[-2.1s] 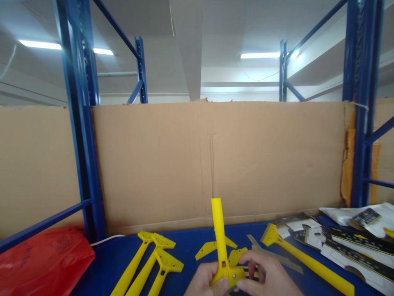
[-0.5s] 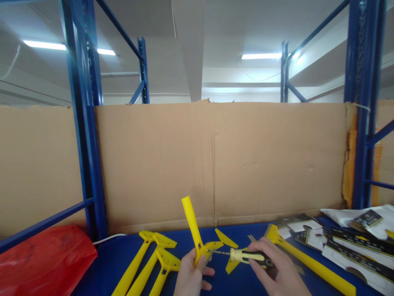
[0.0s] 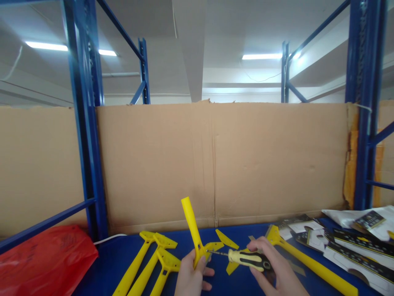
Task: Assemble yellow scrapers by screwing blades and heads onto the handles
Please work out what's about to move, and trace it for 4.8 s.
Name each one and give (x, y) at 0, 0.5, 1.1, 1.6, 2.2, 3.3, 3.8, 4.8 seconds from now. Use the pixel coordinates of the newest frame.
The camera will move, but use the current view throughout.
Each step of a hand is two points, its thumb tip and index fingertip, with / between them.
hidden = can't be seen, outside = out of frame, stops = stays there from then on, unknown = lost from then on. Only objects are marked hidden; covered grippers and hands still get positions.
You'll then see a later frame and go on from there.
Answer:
right hand: (255, 262)/(247, 251) (254, 256)/(249, 239) (254, 249)/(252, 238) (255, 248)/(252, 242) (256, 248)/(253, 233) (256, 252)/(249, 234) (257, 257)/(250, 244) (257, 251)/(253, 232)

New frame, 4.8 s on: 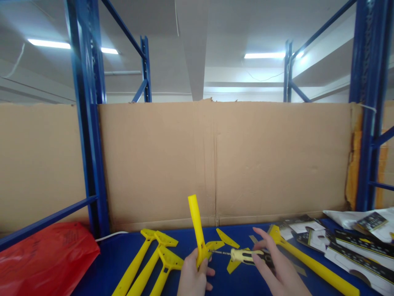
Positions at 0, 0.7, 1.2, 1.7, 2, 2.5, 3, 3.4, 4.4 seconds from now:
right hand: (258, 250)/(254, 232) (259, 254)/(255, 231) (254, 251)/(249, 237) (256, 250)/(249, 240) (258, 261)/(253, 235) (255, 257)/(251, 234) (253, 248)/(252, 251) (256, 259)/(253, 241) (252, 252)/(250, 249)

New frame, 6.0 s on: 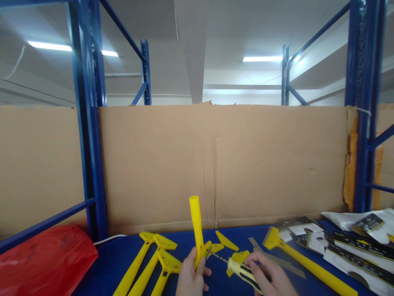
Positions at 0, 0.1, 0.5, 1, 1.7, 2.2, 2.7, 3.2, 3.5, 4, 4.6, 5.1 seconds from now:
yellow scraper with blade: (198, 234) (199, 234) (200, 234) (202, 233) (181, 224) (206, 225) (213, 233) (248, 248) (275, 234) (296, 254) (301, 256) (301, 256)
yellow and black screwdriver: (238, 268) (238, 268) (239, 267) (240, 267) (235, 272) (232, 278) (230, 285) stops
yellow scraper handle: (162, 280) (162, 280) (162, 280) (162, 280) (162, 280) (162, 280) (162, 280) (162, 280) (165, 281) (171, 283) (167, 275) (179, 260)
left hand: (211, 254)/(205, 247) (210, 255)/(203, 247) (207, 255)/(199, 248) (210, 254)/(205, 248) (198, 240)/(190, 241) (210, 244)/(205, 245) (200, 238)/(201, 241) (208, 242)/(210, 256) (178, 252)/(180, 248) (168, 265)/(169, 250) (167, 266)/(172, 268) (179, 251)/(179, 247)

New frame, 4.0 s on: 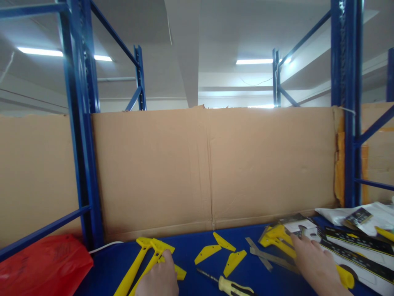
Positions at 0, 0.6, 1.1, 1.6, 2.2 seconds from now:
yellow scraper handle: (169, 288) (164, 280) (176, 263) (182, 264) (202, 265)
left hand: (165, 270)/(166, 254) (164, 270)/(169, 272) (176, 254)/(177, 251) (185, 260)/(184, 257) (203, 261)/(201, 269)
right hand: (306, 249)/(289, 239) (256, 270)/(246, 271) unknown

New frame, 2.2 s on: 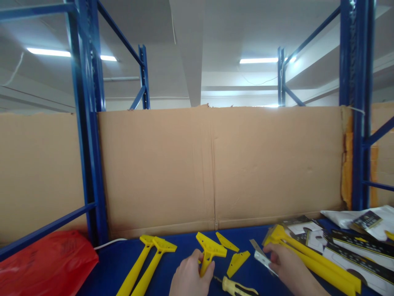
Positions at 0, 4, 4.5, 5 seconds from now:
yellow scraper handle: (204, 265) (244, 289) (251, 291) (257, 287)
grey metal blade: (265, 261) (232, 256) (239, 262) (241, 259)
left hand: (206, 260)/(204, 268) (225, 250)/(226, 262) (229, 255)/(225, 262) (231, 254)/(228, 262)
right hand: (274, 263)/(262, 254) (241, 255)/(240, 272) unknown

